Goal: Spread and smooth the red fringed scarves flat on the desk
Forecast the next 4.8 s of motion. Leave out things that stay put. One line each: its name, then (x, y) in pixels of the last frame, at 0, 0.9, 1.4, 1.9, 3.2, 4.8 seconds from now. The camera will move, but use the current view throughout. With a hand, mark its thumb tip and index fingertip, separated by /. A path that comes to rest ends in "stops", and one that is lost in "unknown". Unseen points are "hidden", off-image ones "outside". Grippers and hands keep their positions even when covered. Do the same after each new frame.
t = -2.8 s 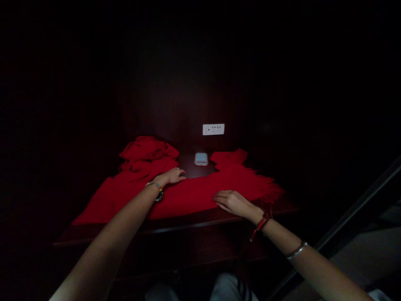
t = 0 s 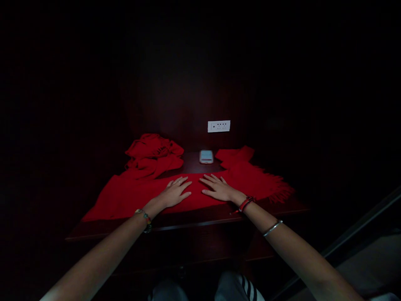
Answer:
red fringed scarf: (193, 192) (193, 191) (189, 193) (184, 193) (184, 196) (181, 195)
left hand: (190, 193)/(191, 183) (184, 210)/(187, 197) (181, 205)/(184, 196) (179, 176)/(177, 176) (167, 183)/(170, 185) (117, 193)/(115, 193)
right hand: (203, 192)/(201, 180) (206, 205)/(200, 201) (200, 206)/(194, 200) (189, 185)/(187, 175) (194, 184)/(191, 183) (189, 197)/(186, 188)

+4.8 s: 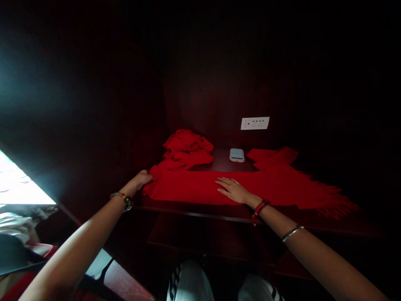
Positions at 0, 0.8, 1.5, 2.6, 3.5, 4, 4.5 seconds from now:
red fringed scarf: (210, 187) (210, 186) (207, 187) (215, 187) (221, 187) stops
left hand: (158, 177)/(156, 177) (158, 181)/(157, 171) (165, 176)/(161, 174) (195, 200)/(200, 189) (211, 201)/(212, 198) (208, 201)/(208, 200) (206, 194)/(212, 195)
right hand: (218, 190)/(215, 182) (223, 189)/(219, 181) (216, 186)/(215, 176) (237, 204)/(230, 192) (236, 201)/(231, 201) (237, 203)/(234, 204) (238, 202)/(236, 204)

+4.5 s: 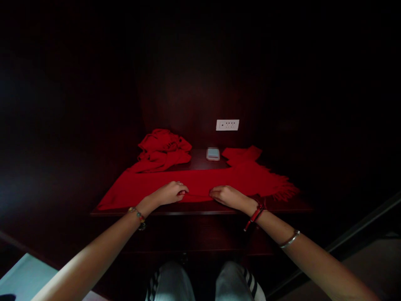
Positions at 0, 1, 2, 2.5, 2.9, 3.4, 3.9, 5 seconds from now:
red fringed scarf: (199, 185) (198, 187) (188, 187) (193, 187) (179, 189) stops
left hand: (184, 194)/(189, 194) (195, 194)/(196, 186) (170, 181)/(164, 175) (169, 182)/(164, 176) (162, 184)/(157, 178) (140, 189)/(135, 183) (147, 189)/(141, 184) (105, 201)/(112, 190)
right hand: (212, 198)/(211, 200) (204, 195)/(201, 185) (192, 183)/(195, 174) (220, 177)/(225, 170) (181, 192)/(183, 182) unknown

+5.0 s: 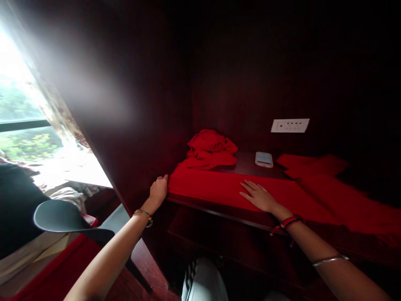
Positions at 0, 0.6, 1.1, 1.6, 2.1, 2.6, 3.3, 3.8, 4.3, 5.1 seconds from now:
red fringed scarf: (226, 189) (226, 187) (226, 187) (227, 189) (226, 187) (230, 187) (239, 188) (243, 187) (233, 186) (236, 183)
left hand: (164, 184)/(169, 176) (171, 181)/(171, 177) (183, 180)/(177, 175) (191, 174)/(186, 170) (203, 176)/(200, 170) (194, 173)/(191, 169) (224, 182)/(223, 174) (235, 183)/(233, 175) (224, 176)/(224, 171) (241, 202)/(242, 199)
right hand: (241, 193)/(241, 183) (240, 193)/(241, 184) (241, 194)/(241, 184) (240, 194)/(240, 184) (240, 192)/(239, 183) (253, 192)/(253, 182) (286, 189)/(285, 179) (281, 193)/(278, 184) (267, 208)/(259, 203) (268, 205)/(264, 205)

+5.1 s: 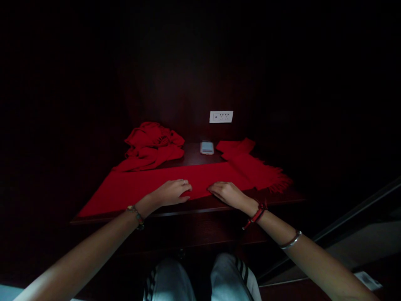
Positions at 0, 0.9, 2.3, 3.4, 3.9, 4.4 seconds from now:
red fringed scarf: (182, 180) (185, 185) (199, 166) (209, 180) (210, 179) (227, 168)
left hand: (189, 198)/(190, 194) (188, 170)/(188, 167) (208, 142)/(210, 139) (195, 167)/(195, 164) (199, 169)/(197, 167) (223, 149)/(222, 152)
right hand: (210, 193)/(208, 193) (207, 193)/(204, 193) (235, 163)/(229, 160) (227, 192)/(223, 188) (226, 187)/(222, 185) (252, 167)/(244, 159)

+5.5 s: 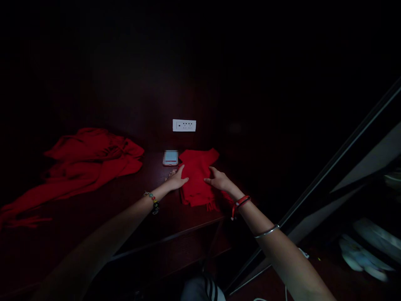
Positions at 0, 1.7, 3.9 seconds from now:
red fringed scarf: (197, 182) (109, 194) (121, 196)
left hand: (188, 179)/(183, 167) (199, 177)/(193, 169) (132, 195)/(134, 170)
right hand: (205, 179)/(210, 167) (205, 170)/(210, 164) (150, 186)/(151, 186)

